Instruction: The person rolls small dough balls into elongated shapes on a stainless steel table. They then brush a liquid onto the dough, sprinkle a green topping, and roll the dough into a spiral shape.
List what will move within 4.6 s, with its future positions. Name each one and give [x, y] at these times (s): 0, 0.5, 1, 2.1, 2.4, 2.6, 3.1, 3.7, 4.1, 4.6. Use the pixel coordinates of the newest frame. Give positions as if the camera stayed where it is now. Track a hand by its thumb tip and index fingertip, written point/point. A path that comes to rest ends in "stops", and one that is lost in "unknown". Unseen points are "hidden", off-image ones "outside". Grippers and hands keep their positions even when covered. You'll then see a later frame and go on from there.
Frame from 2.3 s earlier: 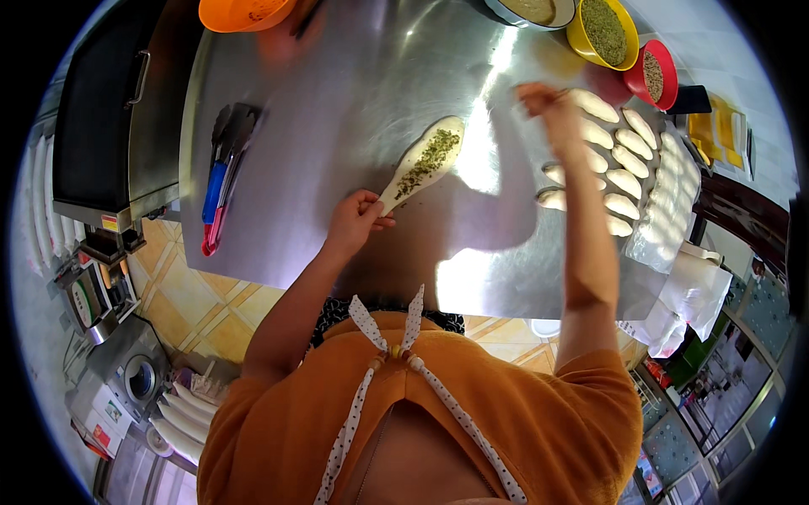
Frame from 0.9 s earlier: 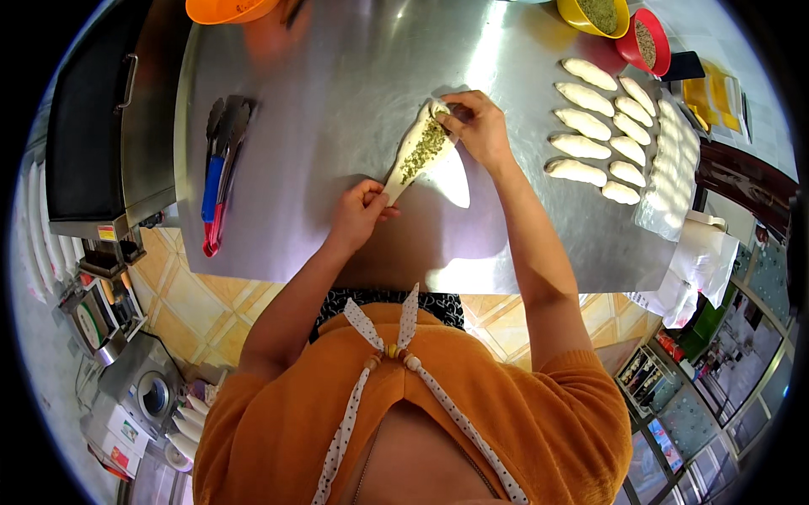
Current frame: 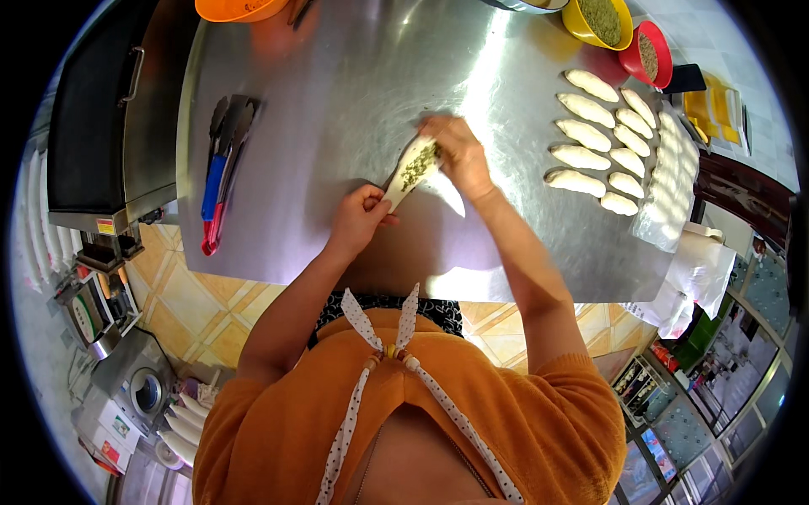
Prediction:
herb-topped dough piece: [415, 164] [404, 167] [417, 155] [412, 161] [416, 156] [415, 162] [416, 152] [417, 14] [421, 33] [424, 20]
pale dough piece: [592, 86] [592, 86] [592, 86] [592, 86] [592, 86] [592, 86] [592, 86] [592, 86] [592, 86] [522, 106]
left hand: [387, 200]/[389, 200] [387, 196]/[386, 196] [405, 173]/[404, 173] [411, 169]/[398, 164] [414, 169]/[398, 163] [414, 168]/[400, 161] [387, 163]/[393, 159] [375, 25]/[379, 25] [425, 5]/[417, 15] [507, 104]/[505, 77]
right hand: [437, 141]/[424, 125] [412, 163]/[412, 135] [420, 175]/[429, 139] [423, 187]/[420, 127] [414, 168]/[408, 123] [415, 171]/[404, 129] [420, 161]/[416, 124] [409, 33]/[416, 5] [586, 89]/[592, 68] [544, 112]/[536, 87]

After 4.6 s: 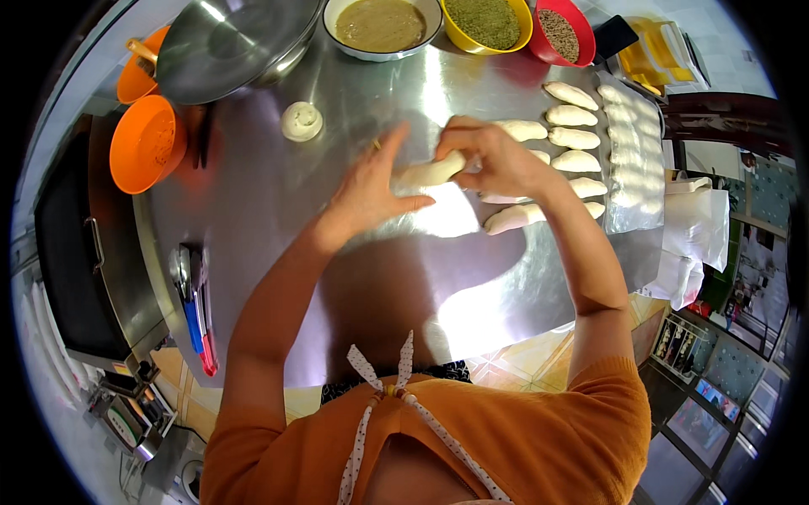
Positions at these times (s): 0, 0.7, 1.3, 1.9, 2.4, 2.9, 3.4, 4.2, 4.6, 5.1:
pale dough piece: [431, 170] [315, 267] [375, 240] [382, 229] [384, 223] [381, 223] [374, 230] [380, 230] [379, 233] [374, 234]
left hand: [415, 176]/[407, 144] [316, 277]/[326, 258] [377, 235]/[378, 239] [377, 259]/[366, 254] [372, 258]/[361, 255] [369, 258]/[359, 252] [362, 262]/[356, 257] [353, 269]/[352, 264] stops
right hand: [460, 164]/[444, 140] [344, 261]/[338, 231] [341, 186]/[351, 140] [329, 226]/[337, 177] [416, 58]/[404, 28] [413, 46]/[406, 30] [391, 238]/[383, 209] [507, 37]/[505, 33] [507, 6]/[510, 3] [399, 196]/[393, 192]

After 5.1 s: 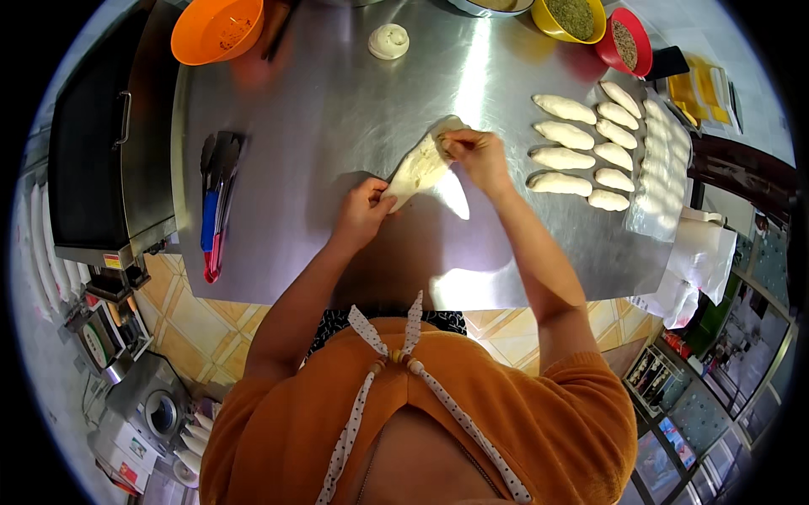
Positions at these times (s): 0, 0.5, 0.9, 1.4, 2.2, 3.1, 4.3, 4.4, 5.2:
pale dough piece: [422, 164] [424, 161] [419, 165] [417, 167] [413, 176] [393, 193] [415, 170] [417, 171] [400, 174]
left hand: [394, 196]/[391, 189] [383, 202]/[383, 195] [383, 203]/[385, 196] [376, 203]/[382, 199] [378, 210]/[380, 204] [376, 216]/[379, 209] [382, 198]/[384, 190] [392, 190]/[394, 182] [384, 186]/[386, 180]
right hand: [453, 135]/[448, 131] [400, 215]/[402, 186] [419, 194]/[423, 168] [427, 189]/[431, 157] [441, 136]/[447, 129] [409, 169]/[397, 151] [441, 148]/[435, 124] [439, 153]/[441, 120] [413, 174]/[411, 146]

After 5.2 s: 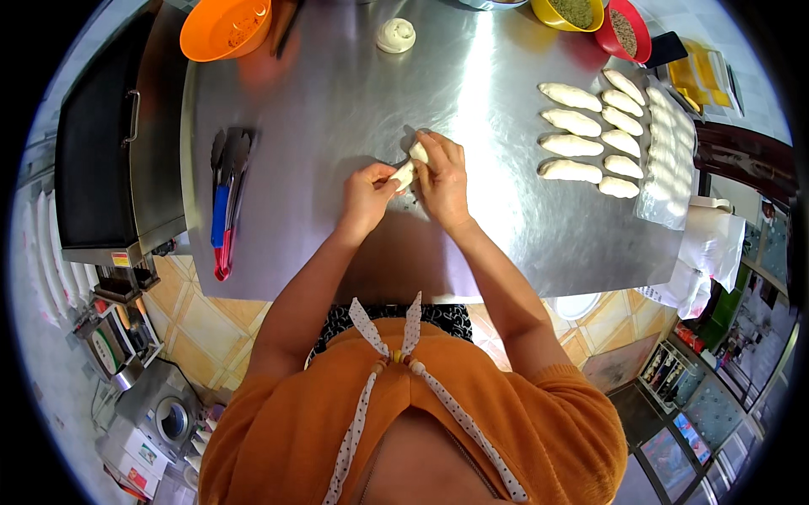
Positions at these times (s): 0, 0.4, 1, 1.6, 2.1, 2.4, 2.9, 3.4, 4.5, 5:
pale dough piece: [412, 164] [408, 159] [423, 159] [424, 147] [431, 94] [435, 36] [449, 37] stops
pale dough piece: [570, 96] [570, 96] [570, 96] [570, 96] [570, 96] [570, 96] [570, 96] [543, 100] [451, 148] [431, 164]
left hand: [396, 178]/[398, 173] [392, 180]/[395, 172] [423, 164]/[411, 156] [390, 155]/[396, 151] [417, 100]/[428, 97] [401, 15]/[402, 18] [447, 6]/[438, 13] [516, 94]/[519, 49] [452, 153]/[448, 158] [430, 163]/[423, 167]
right hand: [425, 164]/[421, 136] [410, 171]/[421, 136] [431, 185]/[417, 123] [427, 156]/[419, 129] [428, 102]/[436, 71] [435, 46]/[436, 22] [556, 76]/[555, 49] [546, 115]/[538, 92] [452, 103]/[468, 79] [402, 124]/[429, 81]

